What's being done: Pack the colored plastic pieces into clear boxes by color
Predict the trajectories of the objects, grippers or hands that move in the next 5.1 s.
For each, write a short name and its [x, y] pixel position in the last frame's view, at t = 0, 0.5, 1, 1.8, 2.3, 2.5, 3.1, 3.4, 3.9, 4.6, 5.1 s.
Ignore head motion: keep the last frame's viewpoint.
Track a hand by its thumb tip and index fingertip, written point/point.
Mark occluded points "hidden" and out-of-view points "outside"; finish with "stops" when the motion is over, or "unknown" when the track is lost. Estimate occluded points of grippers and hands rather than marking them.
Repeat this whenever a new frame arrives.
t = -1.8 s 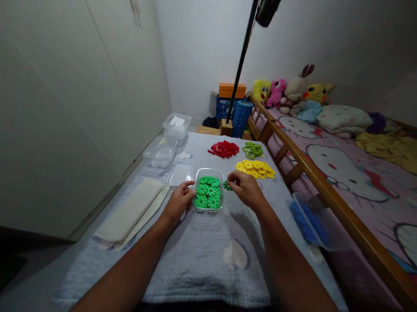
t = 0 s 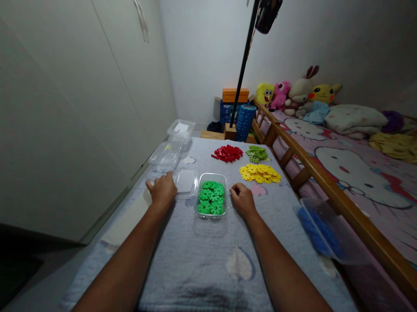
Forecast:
left hand: [169, 182]/[171, 176] [168, 182]/[170, 176] [173, 178]/[174, 169] [226, 197]/[230, 192] [199, 187]/[198, 181] [200, 187]/[199, 187] [201, 189]/[199, 188] [200, 190]/[200, 188] [201, 190]/[199, 192] [202, 193]/[199, 199] [204, 193]/[199, 199]
right hand: [232, 190]/[232, 193] [232, 191]/[232, 193] [232, 190]/[233, 193] [234, 186]/[234, 192] [227, 191]/[230, 191] [225, 192]/[229, 186] [226, 192]/[229, 181] [226, 192]/[229, 181] [226, 194]/[227, 191] stops

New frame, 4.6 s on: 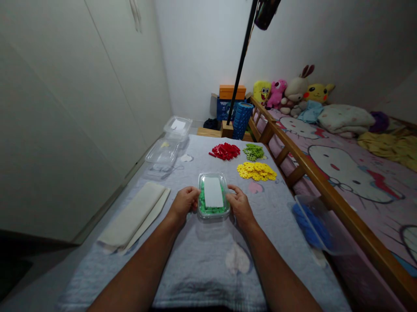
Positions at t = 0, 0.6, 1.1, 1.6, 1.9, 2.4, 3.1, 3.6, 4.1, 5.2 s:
clear hinged box of green pieces: [213, 196] [214, 195] [214, 195] [215, 192] [216, 192] [215, 192] [215, 191] [217, 191] [220, 194] [237, 190]
left hand: [201, 191]/[197, 197] [202, 191]/[198, 197] [203, 190]/[198, 196] [204, 189]/[199, 194] [205, 190]/[200, 193] [207, 197]/[200, 196] [208, 198]/[200, 196] [207, 193]/[201, 195] [213, 198]/[205, 202] [226, 197]/[225, 197]
right hand: [225, 194]/[226, 188] [227, 194]/[227, 187] [228, 194]/[227, 189] [227, 201]/[227, 188] [227, 201]/[228, 187] [226, 200]/[228, 188] [227, 199]/[228, 187] [232, 192]/[231, 187] [238, 192]/[236, 189] [230, 204]/[244, 177]

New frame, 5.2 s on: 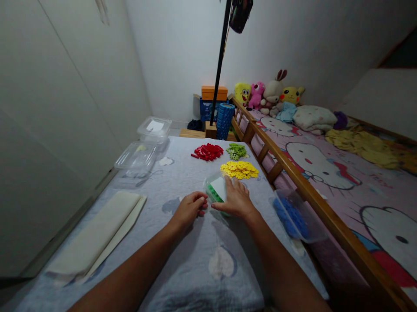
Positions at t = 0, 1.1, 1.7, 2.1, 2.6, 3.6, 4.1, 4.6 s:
clear hinged box of green pieces: [219, 191] [266, 169] [267, 173] [268, 175] [272, 179] stops
pile of yellow flower pieces: [239, 170] [239, 170] [239, 170] [239, 170] [236, 171] [229, 177] [226, 179] [225, 180]
left hand: [208, 198]/[208, 198] [197, 195]/[196, 193] stops
right hand: [212, 205]/[226, 176] [258, 173]/[272, 160] [255, 175]/[270, 166] [264, 174]/[268, 170] [236, 161]/[242, 158] [226, 166]/[233, 164] [228, 171]/[234, 170] [228, 172]/[233, 169]

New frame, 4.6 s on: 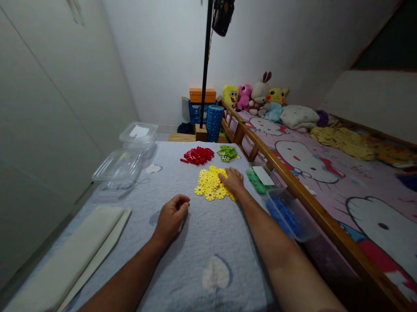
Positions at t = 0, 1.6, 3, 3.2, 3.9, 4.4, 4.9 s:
pile of yellow flower pieces: [217, 184] [216, 184] [216, 185] [215, 186] [213, 191] stops
clear hinged plastic box: [118, 168] [118, 168] [118, 168] [118, 168] [118, 168] [118, 167] [150, 186]
right hand: [219, 175]/[224, 171] [226, 169]/[227, 164] [223, 174]/[226, 171] [217, 178]/[219, 175] [202, 185]/[203, 176] [227, 180]/[228, 173] [229, 182]/[230, 177]

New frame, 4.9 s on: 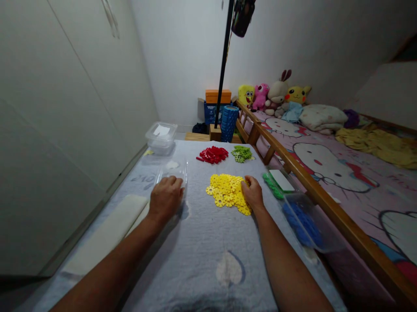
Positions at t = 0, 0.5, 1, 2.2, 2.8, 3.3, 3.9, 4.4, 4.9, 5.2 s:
clear hinged plastic box: [171, 180] [188, 189] [193, 192] stops
yellow flower-shaped piece: hidden hidden hidden hidden hidden hidden [231, 190] [234, 188] [198, 205] [198, 205]
left hand: [181, 189]/[180, 188] [202, 205]/[201, 207] [206, 207]/[204, 210] [152, 183]/[151, 186] [160, 189]/[147, 188] [168, 191]/[146, 187] [181, 197]/[165, 181] [188, 197]/[182, 186] [185, 195]/[180, 188] [182, 195]/[178, 189]
right hand: [244, 183]/[244, 178] [214, 192]/[212, 188] [209, 197]/[212, 191] [211, 199]/[213, 189] [235, 184]/[233, 182] [228, 191]/[228, 186] [231, 190]/[229, 188] [229, 186]/[229, 187] [209, 197]/[207, 197] [230, 186]/[227, 183]

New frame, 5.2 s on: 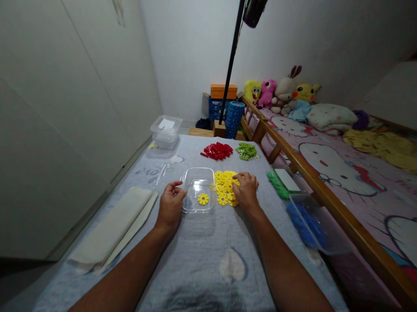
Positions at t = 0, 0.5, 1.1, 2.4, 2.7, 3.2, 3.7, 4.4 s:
yellow flower-shaped piece: hidden [231, 186] [218, 186] [205, 200] stops
yellow flower-shaped piece: hidden hidden hidden [224, 189] [197, 201] [194, 202] stops
yellow flower-shaped piece: hidden hidden hidden hidden hidden hidden [233, 193] [196, 202]
right hand: [235, 183]/[232, 180] [232, 186]/[231, 185] [224, 183]/[222, 184] [227, 186]/[227, 188] [203, 196]/[200, 198] [236, 189]/[234, 187] [234, 191]/[233, 193] [206, 191]/[200, 190]

